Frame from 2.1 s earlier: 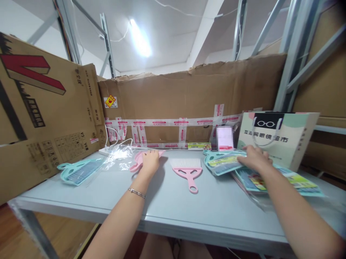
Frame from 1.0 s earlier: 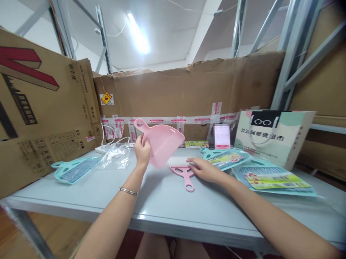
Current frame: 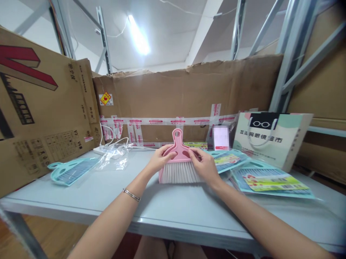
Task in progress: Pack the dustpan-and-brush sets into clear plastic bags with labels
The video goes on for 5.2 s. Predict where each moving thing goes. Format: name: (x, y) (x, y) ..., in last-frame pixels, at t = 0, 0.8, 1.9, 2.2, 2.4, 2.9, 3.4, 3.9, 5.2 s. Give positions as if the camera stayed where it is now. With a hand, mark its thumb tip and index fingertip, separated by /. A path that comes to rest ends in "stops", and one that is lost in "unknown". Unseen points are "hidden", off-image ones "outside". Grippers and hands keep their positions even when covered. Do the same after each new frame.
pink dustpan: (180, 161) (176, 160) (175, 160) (174, 160) (173, 160) (157, 156) (172, 168) (168, 160) (177, 161)
pink brush with white bristles: (180, 160) (173, 158) (173, 160) (173, 159) (172, 159) (174, 154) (177, 154) (171, 158) (176, 159)
left hand: (176, 152)/(178, 146) (173, 147)/(177, 147) (172, 144)/(174, 143) (171, 144)/(173, 143) (170, 144)/(172, 143) (154, 139)/(155, 139) (171, 144)/(170, 145) (170, 146)/(171, 148) (173, 149)/(177, 152)
right hand: (190, 151)/(187, 152) (174, 144)/(173, 149) (175, 146)/(171, 145) (174, 149)/(179, 143) (174, 150)/(180, 147) (180, 148)/(188, 153) (171, 154)/(175, 156) (169, 157)/(172, 152) (178, 146)/(174, 145)

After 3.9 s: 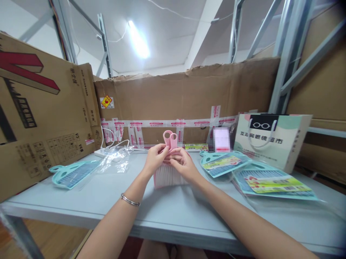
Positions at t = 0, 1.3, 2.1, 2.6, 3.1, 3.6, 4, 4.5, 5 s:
pink dustpan: (168, 163) (177, 163) (175, 165) (170, 166) (174, 173) (168, 174) (161, 162) (164, 166) (163, 166)
pink brush with white bristles: (172, 161) (177, 162) (175, 163) (174, 165) (177, 170) (174, 170) (177, 158) (169, 165) (168, 164)
left hand: (170, 148)/(171, 151) (173, 151)/(178, 154) (170, 151)/(173, 150) (174, 150)/(176, 147) (168, 145)/(170, 143) (170, 146)/(172, 144) (157, 139)/(159, 137) (171, 147)/(171, 143) (170, 147)/(170, 144)
right hand: (170, 160)/(172, 154) (178, 149)/(175, 148) (184, 147)/(183, 145) (173, 159)/(177, 160) (171, 159)/(174, 161) (171, 160)/(174, 162) (177, 152)/(181, 155) (171, 155)/(174, 162) (170, 157)/(174, 159)

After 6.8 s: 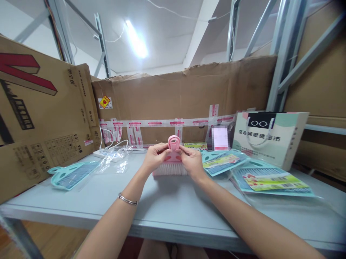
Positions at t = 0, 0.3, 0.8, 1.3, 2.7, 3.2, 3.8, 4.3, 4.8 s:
pink dustpan: (172, 160) (172, 161) (169, 159) (169, 156) (163, 170) (163, 163) (166, 149) (169, 146) (171, 154)
pink brush with white bristles: (173, 160) (173, 160) (169, 159) (169, 156) (162, 165) (163, 160) (165, 146) (167, 143) (168, 151)
yellow-green paper label: (196, 145) (196, 145) (196, 145) (196, 145) (188, 146) (182, 130) (166, 154) (167, 150) (175, 151)
left hand: (172, 150)/(175, 147) (172, 150)/(175, 147) (168, 146)/(170, 145) (167, 147)/(170, 147) (161, 154)/(157, 160) (160, 153)/(159, 157) (165, 148)/(164, 144) (166, 149)/(164, 140) (121, 160)/(122, 160)
right hand: (176, 149)/(174, 145) (177, 149)/(174, 144) (174, 151)/(175, 145) (176, 152)/(177, 146) (196, 146)/(204, 140) (187, 139)/(188, 138) (166, 155)/(164, 164) (170, 152)/(170, 150) (172, 156)/(173, 154)

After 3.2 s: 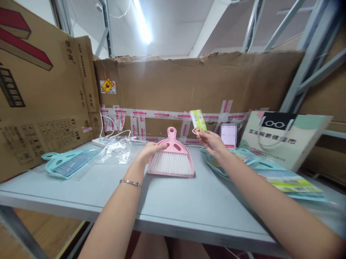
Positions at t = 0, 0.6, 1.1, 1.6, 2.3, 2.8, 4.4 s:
pink dustpan: (171, 157) (177, 142) (181, 139) (180, 148) (189, 139) (194, 141) (197, 138)
pink brush with white bristles: (171, 153) (176, 139) (179, 135) (178, 145) (186, 136) (191, 139) (195, 136)
yellow-green paper label: (198, 122) (185, 148) (188, 143) (189, 145) (204, 134) (206, 134) (210, 132)
clear plastic bag: (115, 152) (115, 152) (115, 152) (116, 148) (154, 135) (160, 160) (153, 150)
left hand: (170, 146)/(167, 150) (178, 141)/(174, 137) (180, 142)/(175, 132) (124, 150)/(124, 150) (143, 139)/(144, 142) (138, 152)/(143, 153) (137, 144)/(134, 136)
right hand: (198, 133)/(199, 133) (176, 148)/(174, 157) (181, 146)/(181, 144) (182, 150)/(182, 148) (194, 141)/(193, 137) (197, 142)/(197, 138) (201, 139)/(201, 135)

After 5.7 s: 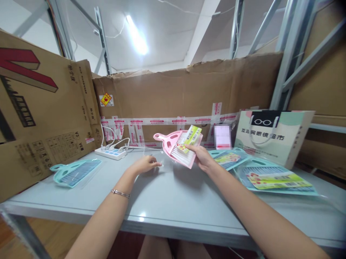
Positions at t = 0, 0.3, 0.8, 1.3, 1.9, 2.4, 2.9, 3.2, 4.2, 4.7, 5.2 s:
pink dustpan: (178, 147) (179, 146) (176, 152) (176, 151) (176, 146) (178, 147) (176, 146) (173, 146) (169, 149) (171, 146) (170, 139)
pink brush with white bristles: (176, 145) (177, 144) (173, 150) (173, 148) (175, 144) (176, 143) (175, 143) (172, 142) (168, 146) (170, 143) (169, 137)
yellow-green paper label: (189, 139) (190, 138) (185, 143) (182, 147) (187, 146) (179, 152) (177, 154) (174, 154) (168, 151) (171, 147) (168, 147)
clear plastic bag: (165, 163) (163, 163) (150, 155) (154, 147) (161, 141) (172, 144) (172, 143) (170, 142) (168, 149) (171, 146) (168, 142)
left hand: (160, 166)/(157, 166) (157, 170)/(157, 167) (145, 154)/(147, 155) (164, 155)/(168, 155) (160, 145)/(151, 138) (175, 155)/(173, 149) (171, 155)/(165, 149) (168, 153)/(163, 148) (161, 157)/(161, 154) (158, 150)/(159, 142) (158, 148)/(157, 144)
right hand: (185, 146)/(183, 142) (185, 146)/(185, 142) (182, 151)/(180, 147) (177, 154)/(177, 151) (177, 151)/(180, 148) (174, 153)/(177, 150) (183, 147)/(186, 146) (181, 150)/(185, 148) (180, 157)/(180, 153) (186, 149)/(186, 151) (176, 154)/(181, 147)

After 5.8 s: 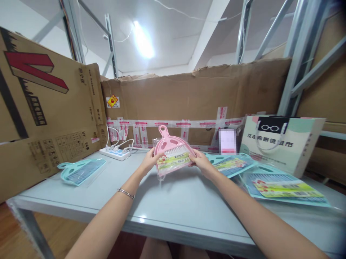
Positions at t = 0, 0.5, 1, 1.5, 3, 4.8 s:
pink dustpan: (172, 153) (170, 154) (170, 154) (173, 150) (169, 157) (147, 159)
yellow-green paper label: (173, 160) (172, 162) (172, 162) (178, 159) (198, 175) (198, 175)
clear plastic bag: (172, 158) (172, 161) (174, 164) (178, 156) (189, 154) (133, 169)
left hand: (165, 152)/(163, 149) (165, 152)/(163, 154) (164, 151)/(162, 152) (164, 149)/(165, 154) (159, 149)/(157, 143) (228, 171)/(218, 167)
right hand: (186, 155)/(185, 152) (186, 153)/(186, 149) (185, 152)/(185, 154) (182, 156)/(184, 153) (184, 151)/(187, 144) unknown

